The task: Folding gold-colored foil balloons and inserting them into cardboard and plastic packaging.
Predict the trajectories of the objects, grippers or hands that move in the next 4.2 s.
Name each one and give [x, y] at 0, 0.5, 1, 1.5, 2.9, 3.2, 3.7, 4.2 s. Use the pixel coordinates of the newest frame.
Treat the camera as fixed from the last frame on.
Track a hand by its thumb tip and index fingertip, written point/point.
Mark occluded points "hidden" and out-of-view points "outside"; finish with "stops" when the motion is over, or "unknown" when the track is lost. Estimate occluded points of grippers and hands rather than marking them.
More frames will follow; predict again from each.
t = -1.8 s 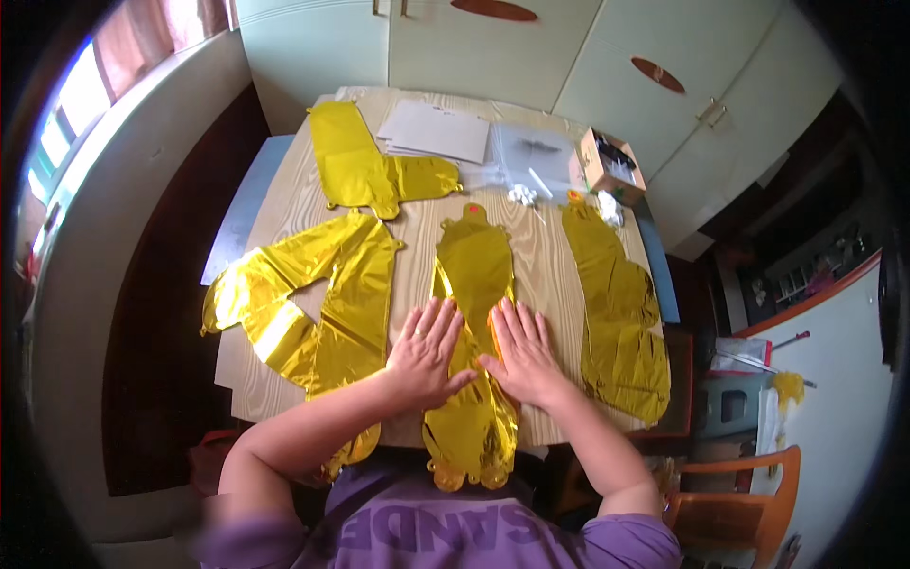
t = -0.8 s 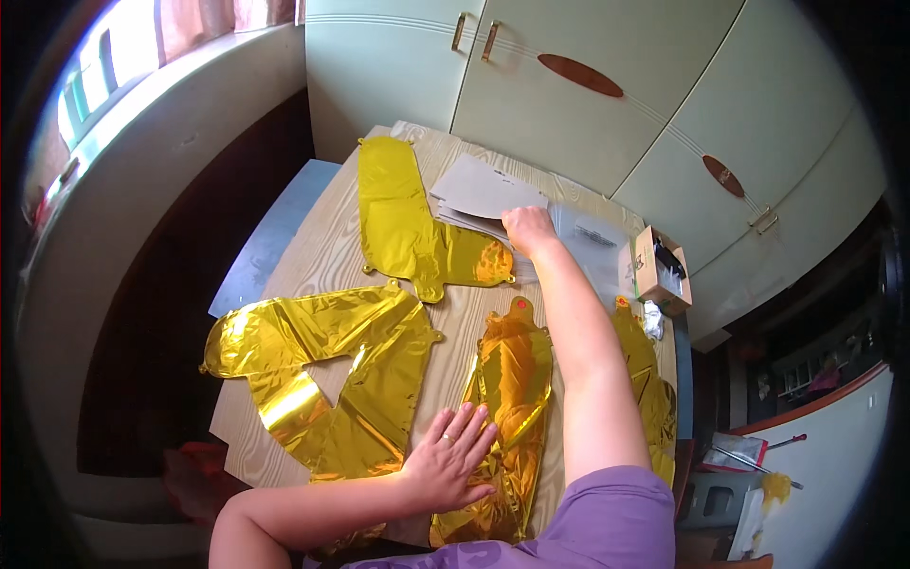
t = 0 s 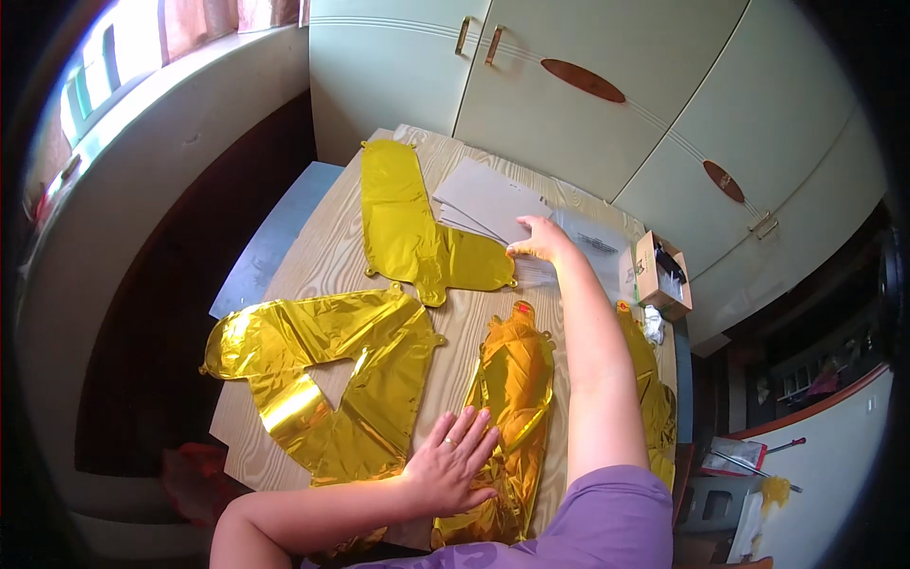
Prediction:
long folded gold foil balloon bundle: hidden [507, 416] [511, 415] hidden [483, 500] [483, 500] [467, 531] [473, 567]
cardboard insert printed FALL: [491, 199] [495, 198] [498, 198] [505, 197] [509, 444] [499, 483] [499, 486] [495, 521]
right hand: [511, 248]/[520, 220] [520, 234]/[519, 225] [515, 243]/[532, 218] [524, 232]/[526, 229] [561, 459]/[555, 472] [544, 512]/[557, 523] [494, 560]/[492, 549] outside

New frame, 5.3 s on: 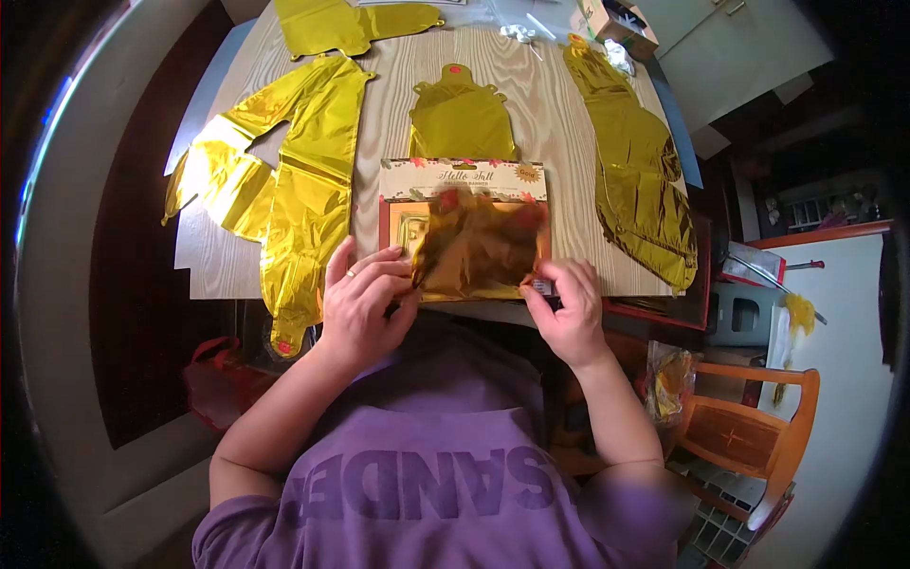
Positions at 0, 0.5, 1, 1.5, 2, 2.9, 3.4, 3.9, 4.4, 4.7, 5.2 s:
long folded gold foil balloon bundle: [473, 253] [472, 246] [462, 218] [486, 173] [468, 179] [488, 195] [480, 191] [471, 184] [467, 183] [469, 167] [467, 183]
cardboard insert printed FALL: [464, 220] [469, 217] [482, 227] [490, 197] [472, 204] [491, 225] [484, 225] [468, 219] stops
left hand: [409, 293]/[412, 276] [410, 303]/[439, 267] [426, 314]/[446, 281] [467, 301]/[489, 242] [413, 281]/[451, 242] [397, 246]/[439, 161] [399, 241]/[447, 160] [435, 312]/[458, 237] [438, 290]/[454, 218] [492, 278]/[533, 225] [469, 134]/[479, 83]
right hand: [529, 287]/[536, 263] [532, 278]/[526, 262] [506, 283]/[502, 253] [530, 232]/[509, 214] [552, 298]/[561, 273] [494, 302]/[491, 277] [495, 302]/[484, 273] [486, 312]/[459, 276] [424, 341]/[419, 288] [427, 339]/[413, 285] [438, 334]/[414, 281]

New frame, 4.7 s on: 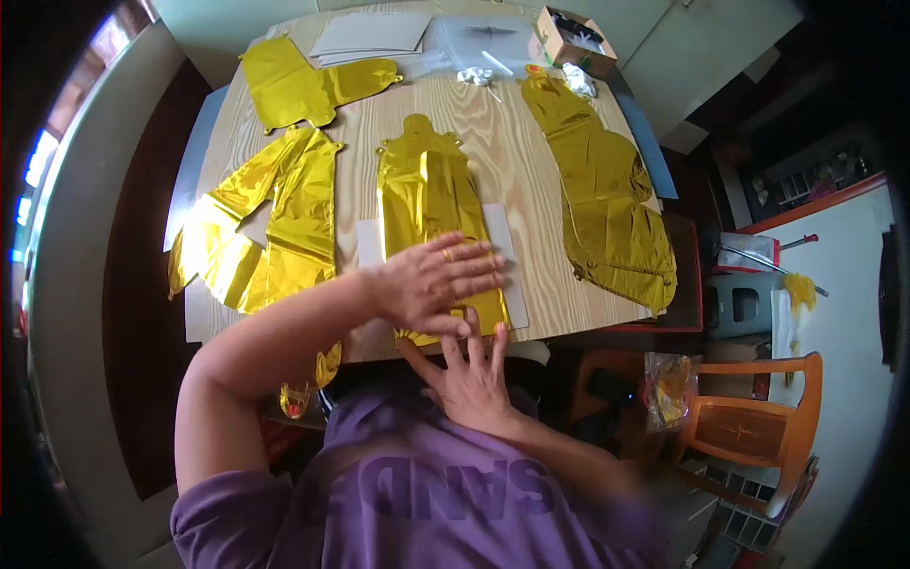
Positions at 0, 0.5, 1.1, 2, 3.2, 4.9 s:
long folded gold foil balloon bundle: [438, 228] [439, 242] [436, 244] [450, 260] [454, 266] [456, 354]
cardboard insert printed FALL: [441, 270] [441, 271] [437, 275] [445, 296] [454, 312] [457, 395]
left hand: [470, 330]/[505, 274] [435, 194]/[438, 141] [413, 165]/[402, 119] [433, 358]/[451, 322] [444, 349]/[427, 279] [396, 362]/[405, 329]
right hand: [422, 387]/[402, 342] [431, 382]/[401, 339] [439, 383]/[403, 338] [506, 249]/[502, 239] [472, 339]/[478, 274] [522, 353]/[515, 318]

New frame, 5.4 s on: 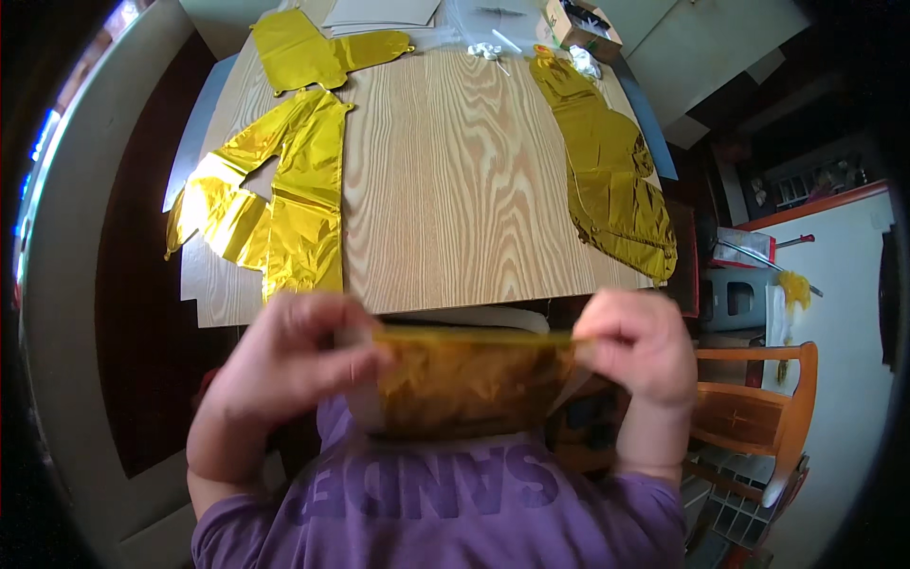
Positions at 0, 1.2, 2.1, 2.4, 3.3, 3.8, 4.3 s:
long folded gold foil balloon bundle: [469, 378] [466, 278] [459, 249] [464, 247] [458, 251] [462, 251] [454, 251]
cardboard insert printed FALL: [468, 387] [465, 286] [464, 260] stops
left hand: [396, 347]/[376, 342] [463, 228]/[470, 202] [459, 204]/[440, 177] [473, 261]/[463, 196] [440, 264]/[437, 200] [440, 265]/[435, 201] [423, 224]/[427, 182]
right hand: [574, 351]/[575, 342] [524, 313]/[519, 317] [524, 298]/[515, 305] [542, 305]/[557, 307] [486, 235]/[503, 186] [527, 312]/[535, 299] [484, 341]/[487, 304]

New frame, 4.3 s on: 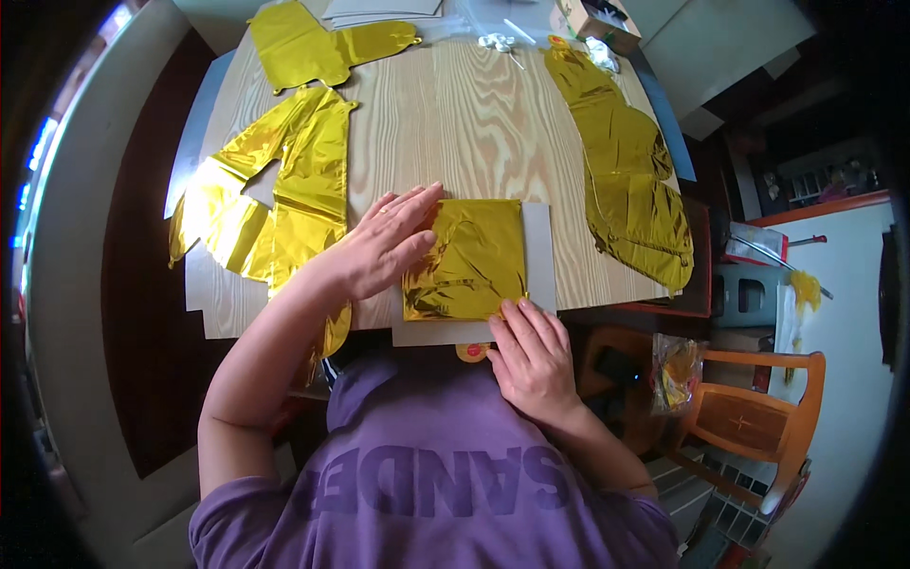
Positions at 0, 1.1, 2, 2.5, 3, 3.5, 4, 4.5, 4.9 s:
left hand: [431, 236]/[435, 188] [453, 256]/[447, 200] [451, 263]/[450, 208] [452, 264]/[451, 207] [476, 343]/[511, 274] [474, 353]/[512, 302] [474, 352]/[505, 298] [502, 316]/[520, 268] [491, 212]/[504, 166]
right hand: [494, 352]/[497, 316] [558, 299]/[553, 304] [521, 299]/[520, 311] [520, 295]/[521, 304] [517, 299]/[517, 299] [527, 305]/[534, 288] [503, 343]/[505, 307] [493, 343]/[492, 315] [496, 341]/[489, 308]

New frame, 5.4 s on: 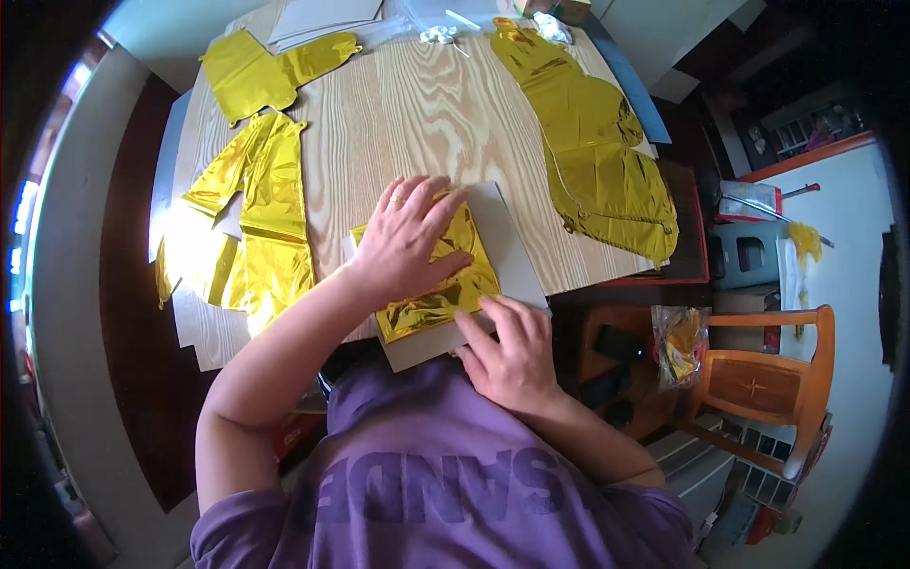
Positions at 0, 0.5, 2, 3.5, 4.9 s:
long folded gold foil balloon bundle: [429, 270] [434, 297] [421, 291] [436, 253] [414, 257]
cardboard insert printed FALL: [446, 275] [452, 296] [441, 296] [438, 266] [429, 267]
left hand: [461, 253]/[464, 189] [464, 279]/[464, 201] [450, 199]/[428, 217] [448, 279]/[436, 207] [397, 276]/[365, 209]
right hand: [466, 349]/[462, 308] [505, 315]/[506, 310] [495, 320]/[496, 308] [501, 308]/[506, 318] [441, 249]/[461, 183]

